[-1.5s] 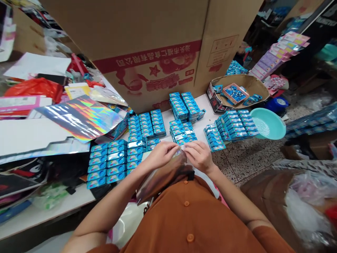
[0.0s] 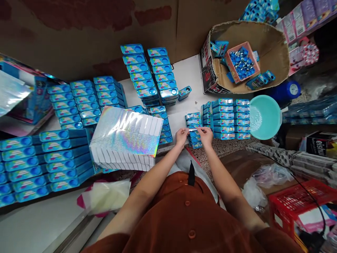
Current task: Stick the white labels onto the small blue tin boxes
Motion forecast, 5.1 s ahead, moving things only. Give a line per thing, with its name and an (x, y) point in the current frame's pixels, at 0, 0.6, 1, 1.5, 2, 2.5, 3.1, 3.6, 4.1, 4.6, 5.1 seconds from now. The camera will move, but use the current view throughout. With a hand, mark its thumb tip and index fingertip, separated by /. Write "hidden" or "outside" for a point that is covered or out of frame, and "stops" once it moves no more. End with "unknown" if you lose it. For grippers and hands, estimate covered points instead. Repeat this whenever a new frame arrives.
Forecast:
holographic sheet of white labels: (127, 137) (127, 137) (127, 137) (127, 137) (127, 137) (127, 137) (125, 142) (116, 152) (98, 186) (79, 202) (107, 153)
right hand: (198, 128)/(198, 129) (198, 127)/(198, 128) (198, 127)/(197, 128) (197, 127)/(202, 126) (198, 127)/(200, 126) (156, 132)/(159, 128) (130, 132)/(135, 130) (76, 211)/(89, 188) unknown

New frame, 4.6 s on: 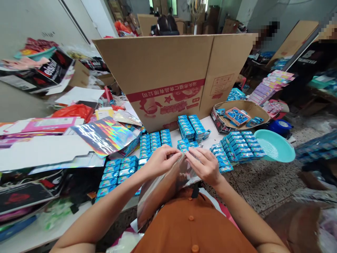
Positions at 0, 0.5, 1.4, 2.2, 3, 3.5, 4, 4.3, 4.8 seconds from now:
holographic sheet of white labels: (164, 184) (170, 165) (167, 161) stops
white label strip: hidden (193, 166) (227, 158) (221, 158) stops
left hand: (182, 154)/(183, 159) (178, 140)/(177, 142) (225, 157)/(223, 159) (219, 157)/(218, 157) (218, 157)/(218, 158) (218, 157)/(218, 157) (218, 158)/(218, 158) (218, 158)/(216, 158) (217, 159)/(216, 160)
right hand: (190, 162)/(184, 154) (191, 166)/(188, 166) (230, 156)/(229, 156) (226, 157)/(226, 158) (225, 157)/(225, 158) (225, 156)/(225, 158) (224, 157)/(230, 159) stops

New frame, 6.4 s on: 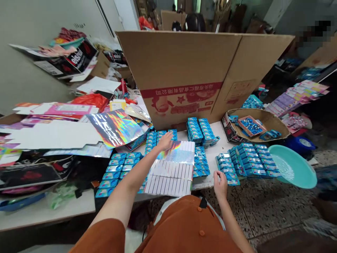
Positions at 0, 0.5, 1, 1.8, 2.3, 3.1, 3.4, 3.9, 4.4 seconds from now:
holographic sheet of white labels: (171, 167) (171, 170) (182, 175) (178, 193) (174, 196) (167, 163) stops
white label strip: hidden hidden hidden hidden hidden (221, 182) (234, 182) (232, 176) (230, 174)
left hand: (173, 142)/(174, 137) (175, 143)/(174, 143) (192, 157)/(192, 159) (195, 174)/(196, 173) (192, 172)/(194, 173) (176, 137)/(175, 132) (217, 170)/(218, 167) (229, 176)/(227, 176) (225, 174)/(225, 173)
right hand: (216, 174)/(215, 174) (230, 180)/(228, 181) (200, 165)/(199, 154) (202, 179)/(195, 170) (199, 182)/(194, 173) (227, 184)/(225, 185) (240, 183)/(238, 184) (237, 175)/(235, 176) (235, 173)/(234, 174)

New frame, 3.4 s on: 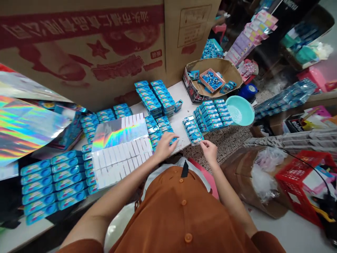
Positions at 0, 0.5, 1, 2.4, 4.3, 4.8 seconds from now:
white label strip: (196, 143) (196, 137) (195, 135) (194, 135) hidden hidden
left hand: (177, 140)/(178, 137) (194, 138)/(192, 138) (191, 136)/(191, 136) (191, 136)/(189, 136) (173, 146)/(170, 145) (183, 140)/(183, 139)
right hand: (201, 142)/(200, 143) (200, 135)/(199, 136) (199, 133)/(198, 134) (198, 134)/(201, 132) (180, 137)/(178, 137) (178, 132)/(175, 130)

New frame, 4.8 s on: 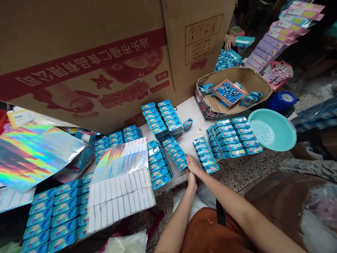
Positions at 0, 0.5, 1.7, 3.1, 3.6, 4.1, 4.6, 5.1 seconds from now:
holographic sheet of white labels: (121, 183) (121, 183) (121, 183) (121, 183) (121, 183) (121, 183) (127, 177) (130, 183)
stack of small blue tin boxes: (175, 153) (176, 153) (186, 166) (210, 156) (210, 155) (208, 156) stops
left hand: (192, 168)/(193, 166) (177, 169)/(175, 167) (183, 169)/(186, 166) unknown
right hand: (186, 158)/(184, 155) (184, 150)/(183, 147) (192, 167)/(191, 162) (230, 163)/(220, 163) unknown

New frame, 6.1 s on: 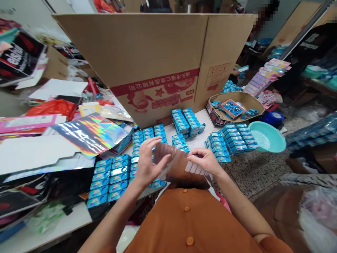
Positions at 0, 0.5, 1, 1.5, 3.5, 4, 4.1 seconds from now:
holographic sheet of white labels: (182, 167) (188, 170) (179, 176) (175, 179) (195, 146) stops
stack of small blue tin boxes: (219, 147) (219, 147) (219, 147) (219, 147) (221, 148) (220, 154) (221, 155)
left hand: (169, 156)/(164, 143) (184, 157)/(185, 158) (189, 158)/(188, 162) (190, 157)/(188, 164) (223, 132)/(216, 138) (220, 137)/(215, 146) (220, 138)/(215, 146)
right hand: (188, 158)/(188, 157) (190, 157)/(188, 154) (195, 161)/(191, 156) (196, 164)/(190, 160) unknown

